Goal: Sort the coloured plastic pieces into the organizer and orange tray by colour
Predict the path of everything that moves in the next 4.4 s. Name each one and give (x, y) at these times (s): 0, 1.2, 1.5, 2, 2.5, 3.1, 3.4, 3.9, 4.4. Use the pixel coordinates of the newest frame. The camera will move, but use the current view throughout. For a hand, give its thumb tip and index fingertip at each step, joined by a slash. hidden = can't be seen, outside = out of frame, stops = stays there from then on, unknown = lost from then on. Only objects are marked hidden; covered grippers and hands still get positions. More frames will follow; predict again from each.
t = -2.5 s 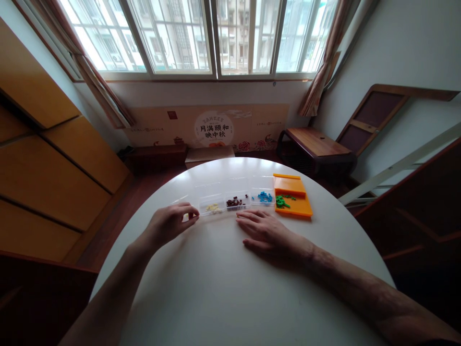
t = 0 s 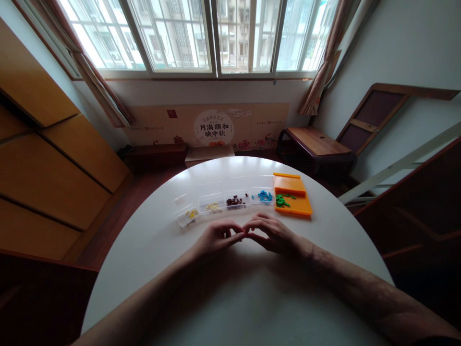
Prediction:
tiny yellow plastic piece: (246, 232) (230, 219) (215, 207) (201, 210) (190, 213) hidden hidden hidden hidden
left hand: (246, 235)/(246, 236) (230, 222)/(230, 222) (214, 210)/(215, 209) (201, 210)/(203, 210) (186, 214)/(188, 211) (206, 221)/(211, 218) (234, 251)/(242, 233) (236, 254)/(245, 233) (236, 255)/(243, 235)
right hand: (248, 238)/(244, 233) (248, 232)/(244, 225) (249, 233)/(249, 237) (249, 234)/(249, 238) (250, 234)/(249, 238) (250, 234)/(250, 236) (250, 235)/(248, 235) (256, 229)/(256, 233) (296, 176)/(294, 175)

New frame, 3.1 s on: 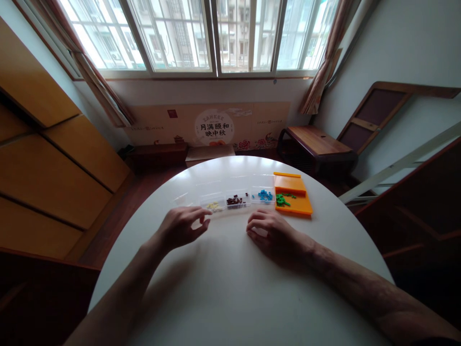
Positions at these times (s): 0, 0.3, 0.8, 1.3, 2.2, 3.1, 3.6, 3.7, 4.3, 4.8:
orange plastic case with hinged lid: (292, 196) (292, 196) (292, 196) (294, 196) (296, 199) (301, 215) (303, 213) (306, 210) (304, 210) (296, 195)
left hand: (206, 220)/(211, 217) (234, 250)/(241, 232) (236, 252)/(244, 232) stops
right hand: (250, 233)/(250, 235) (250, 234)/(248, 234) (256, 228)/(255, 232) (296, 175)/(294, 174) (306, 173)/(303, 172) (310, 230)/(303, 227) (303, 225)/(305, 200) (302, 220)/(309, 199) (305, 224)/(305, 198) (296, 206)/(297, 186)

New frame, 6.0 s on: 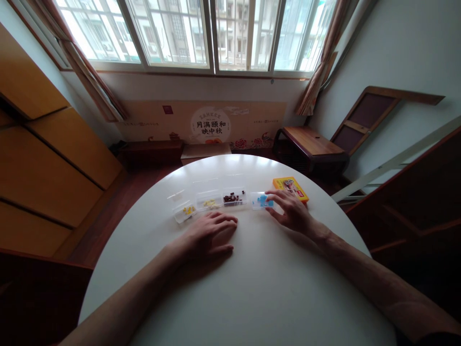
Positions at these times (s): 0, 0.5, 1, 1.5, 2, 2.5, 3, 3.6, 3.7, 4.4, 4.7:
clear box of blue pieces: (262, 201) (262, 200) (260, 201) (276, 191) (288, 185) stops
clear box of dark brown pieces: (233, 198) (233, 198) (233, 198) (233, 198) (233, 198) (233, 198) (233, 198) (234, 201) (233, 202) (236, 202) (247, 201)
left hand: (232, 250)/(239, 229) (232, 249)/(239, 229) (233, 248)/(240, 229) (232, 250)/(239, 229) (232, 250)/(239, 229) (232, 249)/(239, 230) (232, 247)/(237, 228) (225, 221)/(227, 197) (227, 224)/(229, 197) (229, 226)/(234, 203) (228, 226)/(232, 203)
right hand: (268, 208)/(265, 203) (264, 208)/(261, 200) (264, 209)/(260, 202) (270, 194)/(275, 182) (280, 183)/(291, 178) (280, 183)/(292, 178) (258, 188)/(258, 171) (243, 197)/(237, 194) (241, 204)/(236, 199) (245, 212)/(238, 209) (249, 206)/(249, 204)

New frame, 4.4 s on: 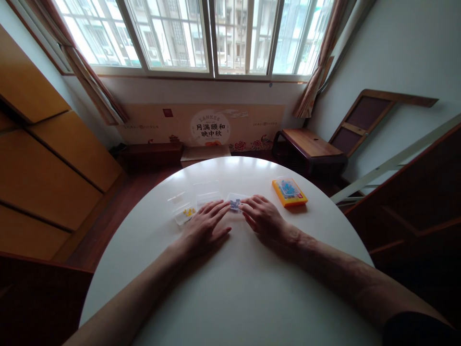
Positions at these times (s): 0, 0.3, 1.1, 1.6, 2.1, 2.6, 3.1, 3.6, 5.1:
clear box of dark brown pieces: (237, 204) (248, 202) (266, 192) (268, 188) (271, 191) stops
clear box of pale yellow pieces: (208, 201) (208, 201) (208, 201) (208, 201) (208, 201) (208, 201) (222, 204) (233, 212) (271, 184)
left hand: (230, 228)/(234, 205) (229, 227)/(233, 205) (229, 226)/(234, 207) (228, 227)/(234, 208) (223, 217)/(225, 198) (212, 206)/(204, 182) (216, 211)/(220, 202) (223, 219)/(229, 214) (220, 218)/(225, 211)
right hand: (245, 213)/(239, 210) (250, 208)/(249, 205) (256, 209)/(255, 191) (255, 203)/(256, 186) (244, 223)/(237, 208) (243, 227)/(234, 213) (246, 222)/(238, 203) (244, 225)/(232, 208) (270, 192)/(273, 187)

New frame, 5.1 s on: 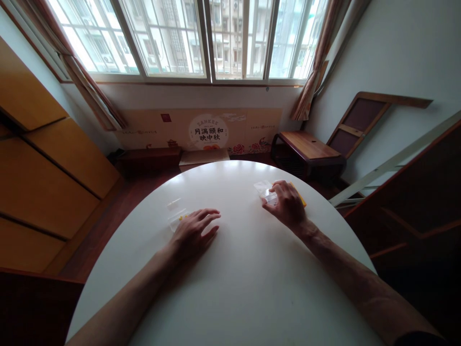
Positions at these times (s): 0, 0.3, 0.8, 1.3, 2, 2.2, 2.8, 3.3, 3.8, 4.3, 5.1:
small clear box of yellow pieces: (178, 222) (178, 222) (178, 222) (180, 221) (182, 219) (193, 218) (207, 219) (216, 223) stops
left hand: (216, 225)/(221, 218) (216, 225)/(220, 218) (215, 226)/(220, 219) (213, 225)/(219, 218) (187, 223)/(184, 202) (197, 222)/(197, 211) (210, 223)/(213, 217) (217, 230)/(219, 214) (217, 231)/(220, 214) (217, 229)/(220, 215) (212, 232)/(211, 218)
right hand: (266, 197)/(270, 193) (266, 198)/(270, 191) (265, 203)/(259, 188) (268, 202)/(263, 187) (248, 235)/(240, 225) (248, 235)/(240, 226) (248, 235)/(240, 225) (249, 231)/(241, 224) (256, 211)/(250, 200) (256, 207)/(261, 187) (237, 235)/(231, 210)

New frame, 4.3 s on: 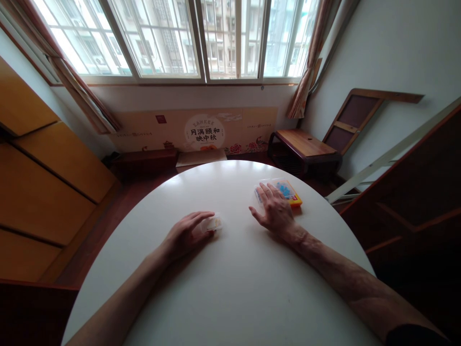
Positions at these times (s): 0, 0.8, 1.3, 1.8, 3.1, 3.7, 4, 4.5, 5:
small clear box of yellow pieces: (211, 224) (212, 226) (231, 211) (274, 187) stops
left hand: (212, 231)/(214, 216) (207, 234)/(206, 220) (208, 241)/(207, 219) (208, 239)/(208, 221) (236, 255)/(233, 220) (240, 265)/(237, 222) (240, 265)/(236, 223) unknown
right hand: (251, 207)/(255, 187) (232, 236)/(226, 211) (236, 218)/(230, 203) (279, 188)/(274, 179) (258, 252)/(248, 222) (254, 254)/(247, 221) stops

